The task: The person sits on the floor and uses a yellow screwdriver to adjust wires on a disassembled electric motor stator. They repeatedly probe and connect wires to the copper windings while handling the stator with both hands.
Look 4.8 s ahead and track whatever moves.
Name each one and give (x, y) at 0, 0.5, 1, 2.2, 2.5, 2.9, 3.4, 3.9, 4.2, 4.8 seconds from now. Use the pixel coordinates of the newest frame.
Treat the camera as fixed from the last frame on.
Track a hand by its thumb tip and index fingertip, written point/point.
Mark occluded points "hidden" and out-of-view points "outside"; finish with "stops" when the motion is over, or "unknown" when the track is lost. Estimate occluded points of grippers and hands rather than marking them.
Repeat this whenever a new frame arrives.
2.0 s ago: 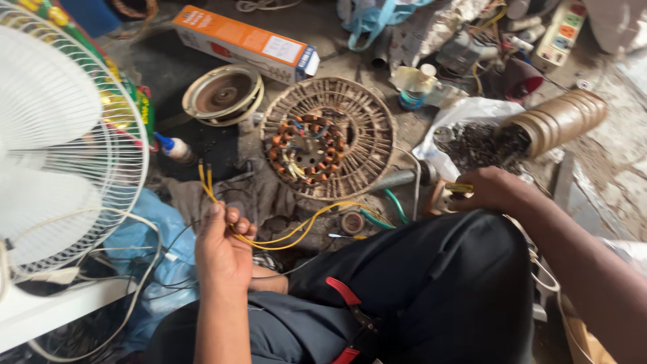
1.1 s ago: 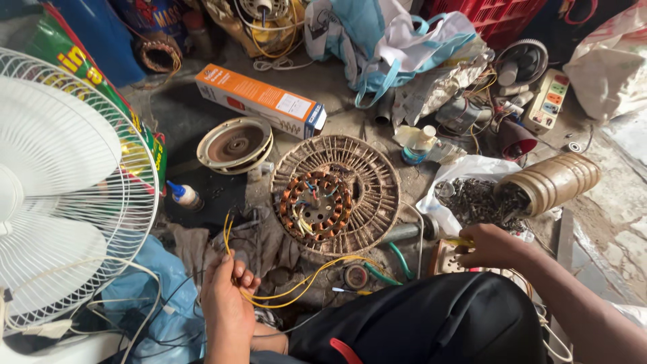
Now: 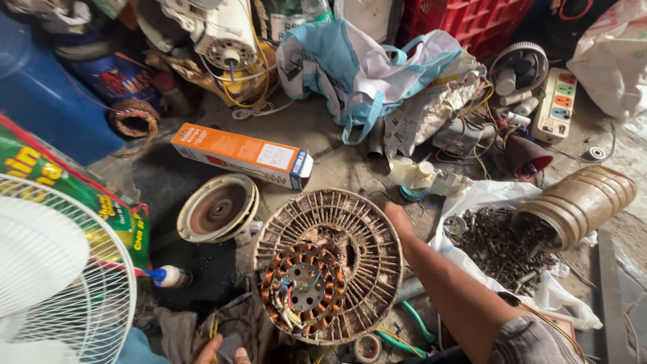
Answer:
yellow screwdriver: hidden hidden hidden (435, 204) (410, 294) (379, 342) (371, 332) (376, 313) (613, 281) outside
pair of yellow test wires: (214, 329) (217, 324) (226, 333) outside stops
motor stator with copper windings: (302, 287) (302, 287) (302, 287) (302, 287) (302, 287) (299, 298) (296, 280) (288, 270) (291, 265) (288, 254)
soldering iron with white cord: hidden (375, 191) (374, 174) hidden hidden hidden hidden (378, 193) stops
left hand: (238, 344)/(217, 338) (239, 336)/(219, 329) (239, 346)/(222, 340) outside/(241, 348) outside/(249, 332) (319, 360)/(267, 333) (325, 337)/(323, 305) (331, 319)/(322, 299) (332, 306)/(323, 299) (327, 301)/(314, 291)
right hand: (374, 209)/(370, 207) (374, 206)/(385, 198) (372, 187)/(380, 182) (447, 183)/(432, 192) (429, 311)/(415, 284) (376, 356)/(375, 330) (365, 344)/(357, 319) (377, 330)/(376, 302) (585, 281)/(642, 251) outside

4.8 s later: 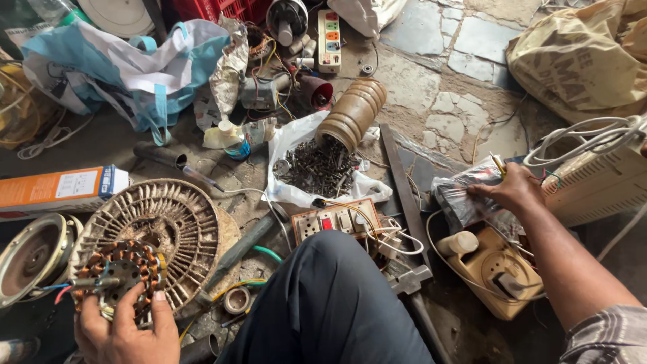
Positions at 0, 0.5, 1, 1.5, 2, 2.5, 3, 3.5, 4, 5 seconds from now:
yellow screwdriver: (500, 168) (373, 209) (182, 270) (171, 277) stops
motor stator with copper windings: (119, 278) (143, 273) (135, 295) (130, 299) stops
left hand: (161, 300)/(143, 297) (156, 301)/(149, 293) (147, 308)/(141, 310) (151, 306)/(146, 312) (149, 311)/(140, 318) (150, 314)/(144, 317) (135, 313)/(130, 316) (146, 313)/(143, 315) (152, 312)/(148, 312) (140, 306)/(146, 301)
right hand: (471, 192)/(502, 180) (414, 181)/(421, 169) (177, 296)/(167, 255) (168, 311)/(160, 266) (164, 317)/(159, 267) (162, 320)/(160, 269) stops

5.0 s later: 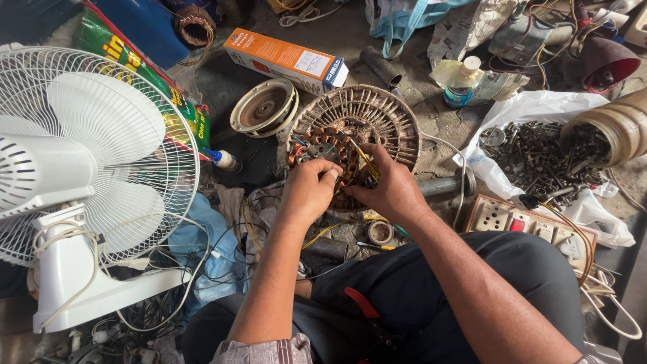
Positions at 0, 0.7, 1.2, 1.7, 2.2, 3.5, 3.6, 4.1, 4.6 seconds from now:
yellow screwdriver: (368, 164) (355, 168) (369, 158) (369, 159) (369, 160) (358, 181) stops
left hand: (336, 170)/(339, 169) (338, 180)/(333, 176) (336, 182)/(332, 179) (336, 179)/(331, 181) (336, 186)/(331, 192) (333, 192)/(334, 186) (333, 195)/(334, 186) (334, 195)/(335, 178) (341, 193)/(340, 186)
right hand: (348, 194)/(363, 148) (347, 182)/(348, 169) (347, 184)/(361, 167) (347, 186)/(362, 169) (351, 185)/(363, 172) (342, 196)/(348, 197) (345, 194)/(348, 197) (346, 197)/(352, 198) (353, 191)/(352, 190)

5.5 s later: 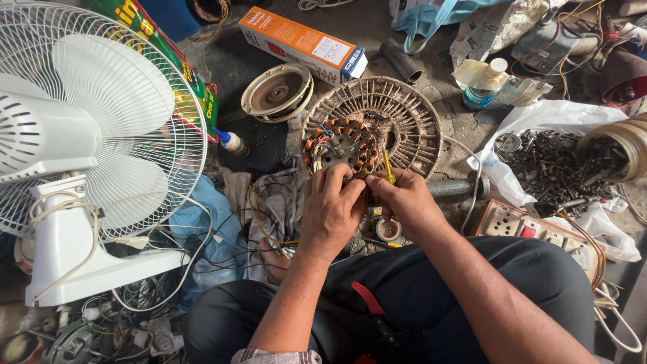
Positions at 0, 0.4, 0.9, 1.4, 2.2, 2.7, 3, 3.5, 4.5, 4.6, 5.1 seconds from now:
yellow screwdriver: (388, 171) (391, 171) (390, 170) (392, 168) (390, 162) (375, 165) (379, 160) (380, 163) (421, 277) (423, 280) (452, 299)
pair of yellow test wires: (285, 243) (285, 243) (285, 243) (285, 243) (285, 243) (285, 243) (285, 243) (285, 243) (319, 240) (316, 243) (299, 241)
left hand: (361, 195)/(360, 186) (356, 194)/(354, 188) (354, 194)/(352, 187) (360, 190)/(357, 183) (352, 181)/(350, 173) (354, 177)/(350, 171) (356, 178)/(351, 170) (356, 173)/(351, 170) (291, 219)/(282, 211) (290, 215)/(283, 206) (268, 212)/(262, 201)
right hand: (372, 178)/(369, 181) (375, 172)/(372, 179) (373, 173)/(373, 180) (372, 171)/(375, 181) (371, 174)/(367, 171) (365, 176)/(365, 167) (367, 172)/(369, 169) (363, 173)/(363, 168) (432, 288)/(432, 274) (436, 297)/(437, 285) (455, 301)/(458, 289)

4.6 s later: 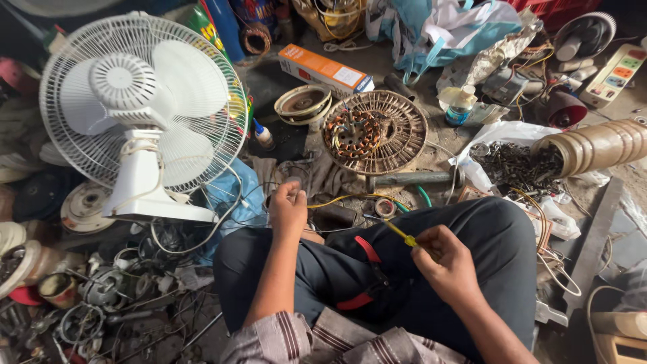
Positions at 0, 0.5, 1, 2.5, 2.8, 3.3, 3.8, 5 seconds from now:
yellow screwdriver: (406, 238) (427, 246) (440, 239) (485, 213) (468, 200) (393, 215) (441, 165) (419, 168)
pair of yellow test wires: (323, 204) (312, 201) (311, 210) (304, 180) (321, 190) (357, 191) (344, 169) (350, 171)
left hand: (301, 190)/(295, 183) (283, 185)/(278, 179) (275, 180)/(265, 184) (271, 159)/(275, 162) (303, 174)/(306, 176) (362, 201)/(360, 202) (332, 169)/(331, 162) (336, 171)/(334, 165)
right hand: (415, 249)/(417, 242) (430, 245)/(432, 239) (444, 217)/(436, 219) (482, 218)/(485, 213) (451, 205)/(456, 197) (376, 201)/(371, 205) (425, 157)/(424, 153) (403, 163)/(402, 157)

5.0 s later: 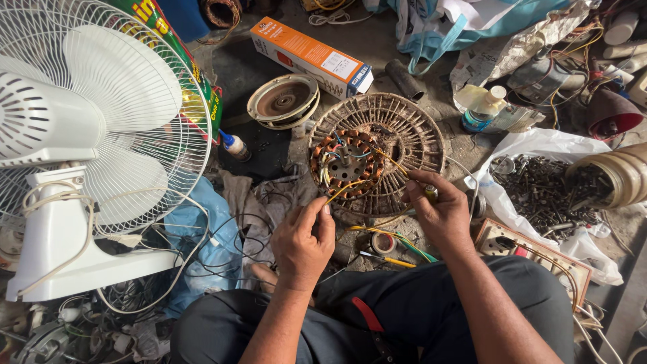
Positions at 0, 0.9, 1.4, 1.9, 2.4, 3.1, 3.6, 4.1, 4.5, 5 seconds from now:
yellow screwdriver: (430, 193) (435, 194) (442, 192) (470, 192) (464, 216) (423, 214) (439, 201) (443, 205) (436, 209) (434, 208)
pair of yellow test wires: (344, 207) (341, 204) (336, 205) (334, 230) (336, 228) (334, 228) (341, 224) (342, 228) (350, 227) (356, 225)
left hand: (325, 207)/(323, 198) (323, 205)/(322, 197) (314, 203)/(312, 196) (298, 181)/(296, 171) (304, 174)/(304, 165) (307, 171)/(307, 162) (308, 171)/(308, 163) (300, 192)/(297, 176) (321, 207)/(326, 195) (322, 202)/(325, 191)
right hand: (410, 186)/(408, 177) (416, 184)/(413, 174) (421, 180)/(418, 173) (449, 179)/(445, 175) (442, 201)/(438, 188) (400, 203)/(394, 187) (418, 190)/(414, 178) (422, 193)/(419, 183) (416, 196)/(413, 185) (414, 197)/(410, 184)

